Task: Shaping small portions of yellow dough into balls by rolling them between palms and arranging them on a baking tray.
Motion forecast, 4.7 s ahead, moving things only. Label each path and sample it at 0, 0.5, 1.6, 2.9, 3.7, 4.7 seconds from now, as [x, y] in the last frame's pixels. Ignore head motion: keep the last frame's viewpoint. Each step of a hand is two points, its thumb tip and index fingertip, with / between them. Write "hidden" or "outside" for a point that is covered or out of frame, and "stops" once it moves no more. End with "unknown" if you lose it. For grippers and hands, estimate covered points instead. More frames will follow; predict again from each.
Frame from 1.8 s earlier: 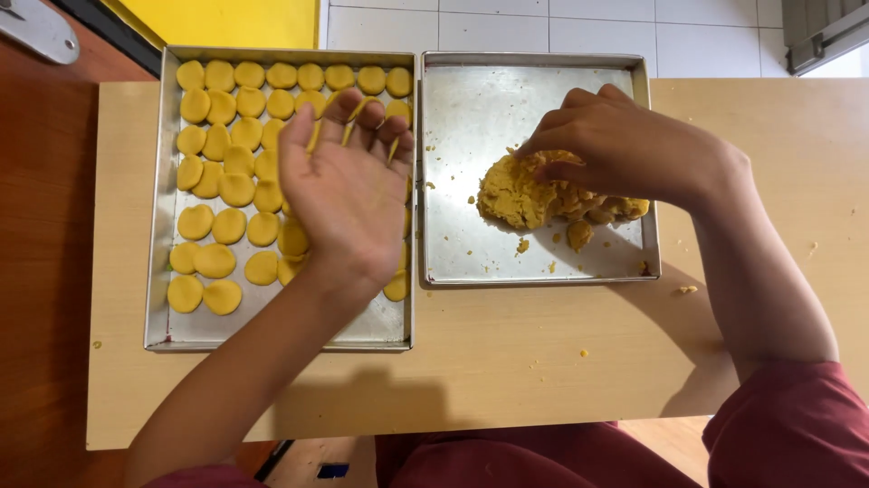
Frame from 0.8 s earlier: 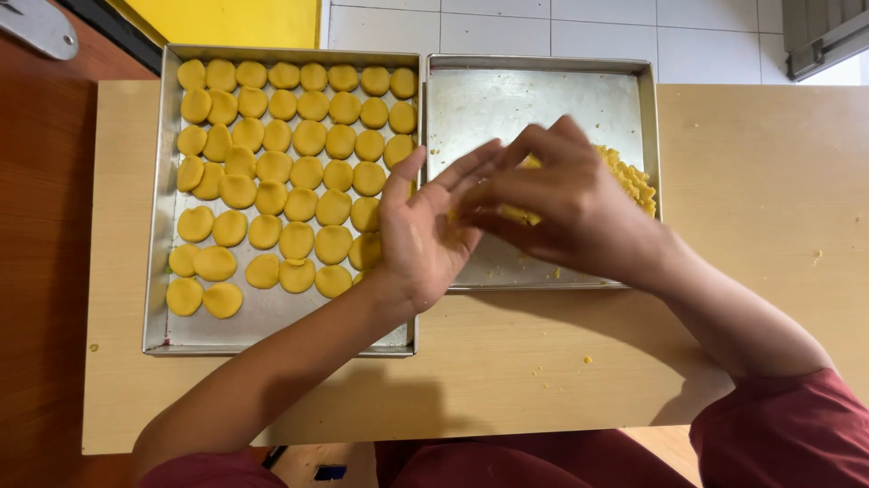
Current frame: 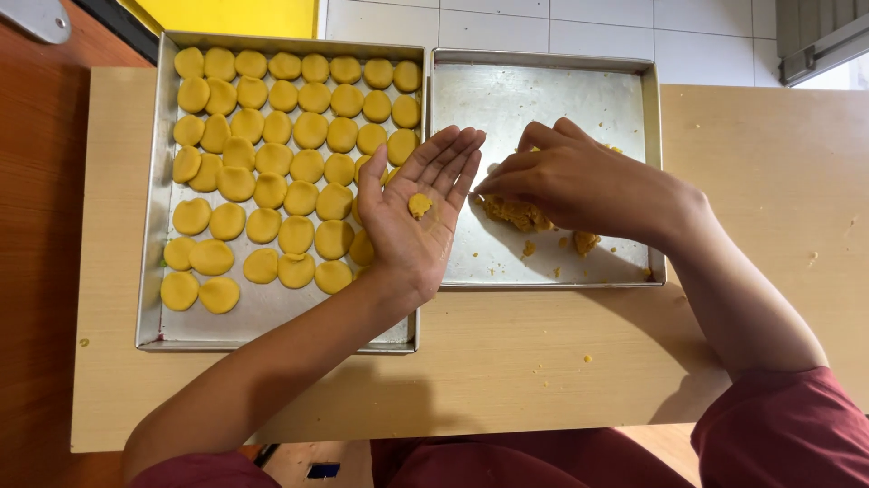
small portion of yellow dough: [420, 205] [417, 203] [438, 215] [440, 204] [440, 208] [442, 222]
left hand: [384, 145]/[455, 133] [385, 144]/[453, 133] [419, 145]/[484, 138] [420, 133]/[467, 134] [410, 129]/[470, 135] [409, 144]/[494, 151]
right hand: [557, 195]/[480, 195] [536, 187]/[506, 194] [452, 215]/[438, 205] [585, 156]/[561, 152] [587, 164]/[567, 160] [458, 215]/[451, 212]

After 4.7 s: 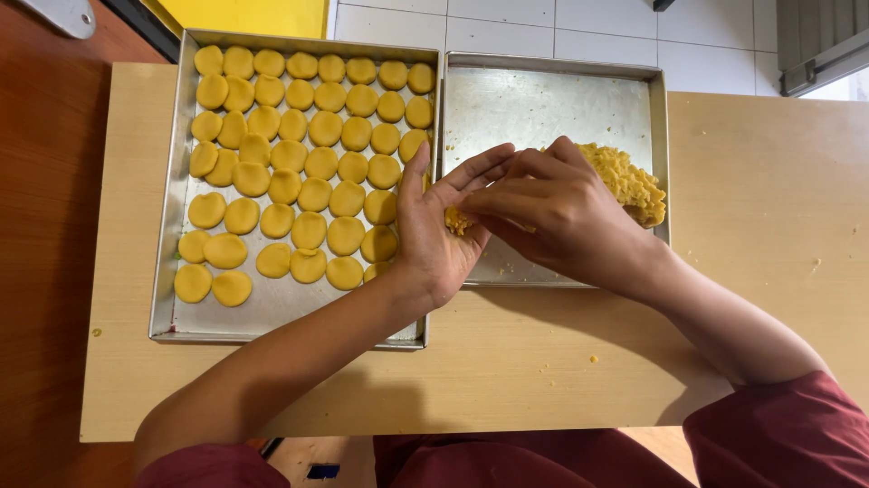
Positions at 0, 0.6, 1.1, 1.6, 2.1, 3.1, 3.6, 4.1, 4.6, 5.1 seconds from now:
small portion of yellow dough: [456, 220] [450, 215] [444, 209] [444, 207] [445, 208] [447, 210] [459, 217] [446, 219] [444, 209] [445, 208]
left hand: [425, 143]/[508, 152] [424, 135]/[497, 139] [413, 139]/[482, 139] [419, 140]/[480, 138] [422, 143]/[481, 139] [429, 145]/[485, 141] [445, 149]/[506, 147] [456, 158]/[496, 144] [426, 136]/[489, 131] [424, 137]/[495, 130]
right hand: [473, 213]/[467, 209] [471, 233]/[443, 210] [560, 187]/[549, 172] [560, 227]/[540, 195] [565, 208]/[554, 191] [567, 163]/[560, 165] [467, 202]/[471, 196] [461, 212]/[456, 216] [462, 215]/[445, 189] [460, 213]/[460, 194]

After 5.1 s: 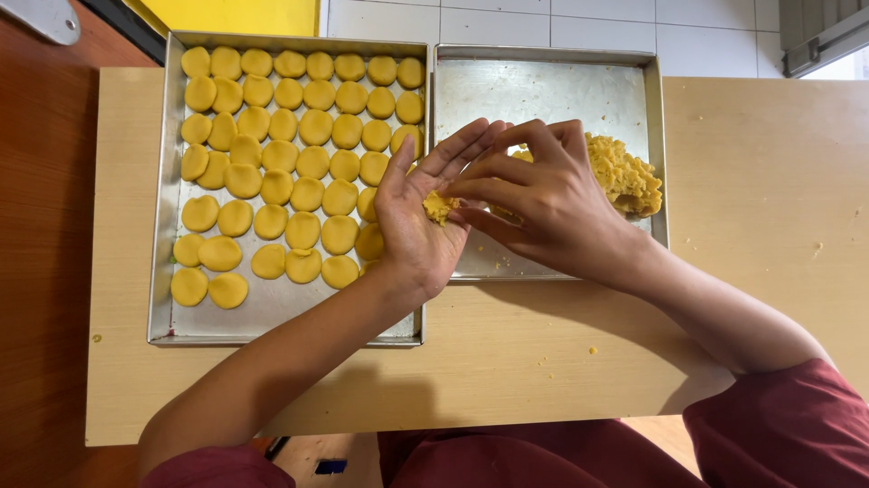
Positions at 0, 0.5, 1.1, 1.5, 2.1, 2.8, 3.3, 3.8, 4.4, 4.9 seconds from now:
left hand: [412, 134]/[484, 124] [423, 136]/[491, 127] [399, 139]/[462, 129] [400, 138]/[465, 130] [400, 141]/[465, 132] [402, 141]/[467, 132] [402, 142]/[465, 133] [402, 143]/[467, 135] [403, 143]/[468, 134] [395, 132]/[471, 106]
right hand: [452, 210]/[451, 191] [453, 205]/[460, 197] [533, 159]/[523, 155] [545, 156]/[516, 154] [546, 156]/[527, 139] [535, 176]/[516, 141] [551, 178]/[560, 180] [535, 165]/[544, 149] [537, 172]/[519, 147] [516, 188]/[495, 74]

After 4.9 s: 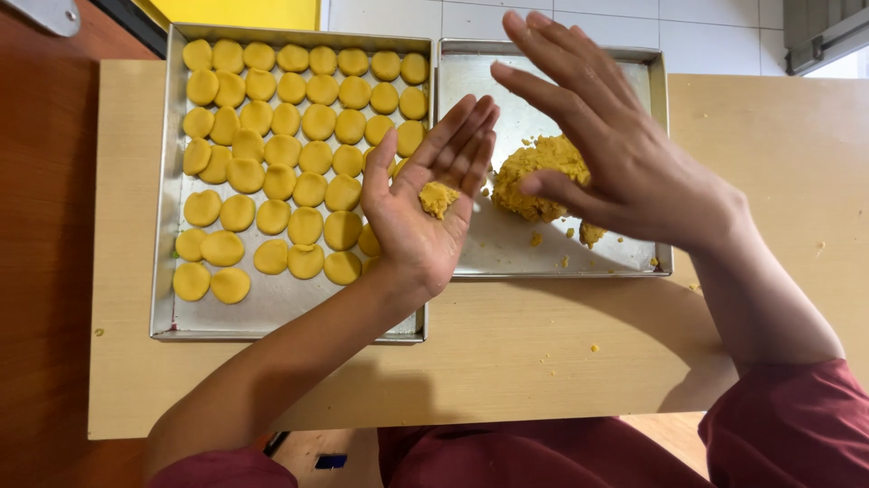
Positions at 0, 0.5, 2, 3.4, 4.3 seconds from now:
small portion of yellow dough: [437, 198] hidden [474, 166] [442, 176] hidden
left hand: [395, 129]/[472, 102] [401, 134]/[462, 130] [423, 123]/[514, 121] [374, 128]/[444, 135] [396, 113]/[473, 94]
right hand: [518, 186]/[497, 70] [453, 364]/[348, 203] [486, 233]/[443, 9] [450, 249]/[391, 56] [446, 287]/[372, 95]

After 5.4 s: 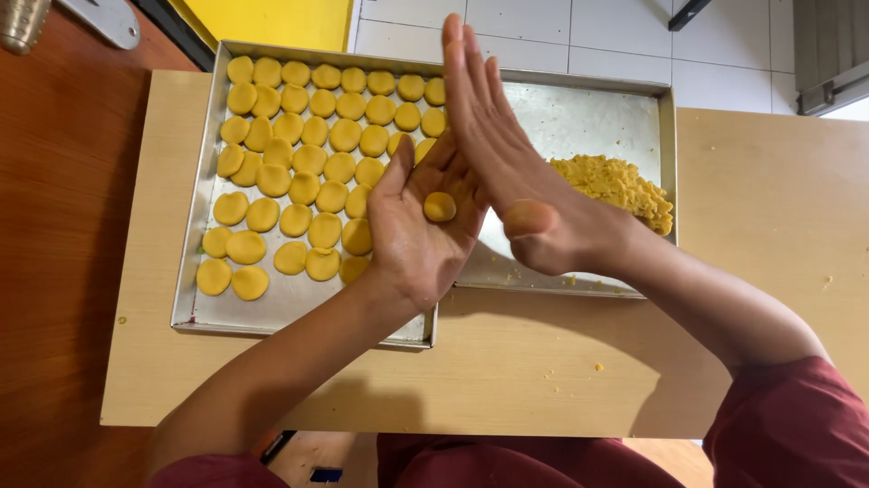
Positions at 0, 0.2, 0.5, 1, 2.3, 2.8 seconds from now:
left hand: [405, 135]/[461, 125] [394, 140]/[449, 100] [379, 140]/[458, 105] [365, 135]/[449, 90] [365, 126]/[459, 97] [348, 134]/[417, 122]
right hand: [538, 233]/[452, 47] [465, 244]/[414, 94] [447, 288]/[407, 113] [495, 204]/[425, 83] [490, 162]/[406, 82] [495, 128]/[417, 59]

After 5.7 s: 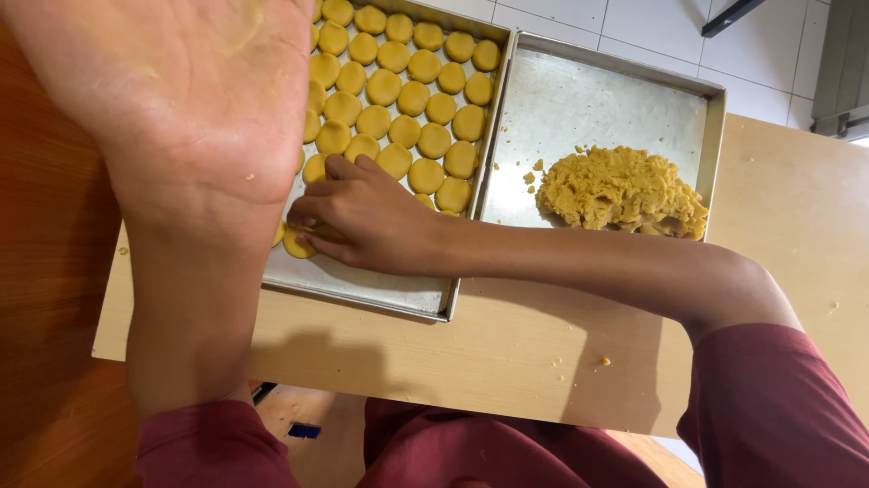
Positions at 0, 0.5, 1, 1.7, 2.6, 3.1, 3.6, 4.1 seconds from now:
small portion of yellow dough: [299, 241] [301, 240] [309, 240] [323, 241] stops
right hand: [303, 237]/[305, 222] [313, 250]/[297, 225] [486, 225]/[446, 194] [609, 237]/[596, 176] [607, 228]/[593, 195] [611, 211]/[599, 198] [624, 196]/[616, 186] [638, 183]/[629, 187]

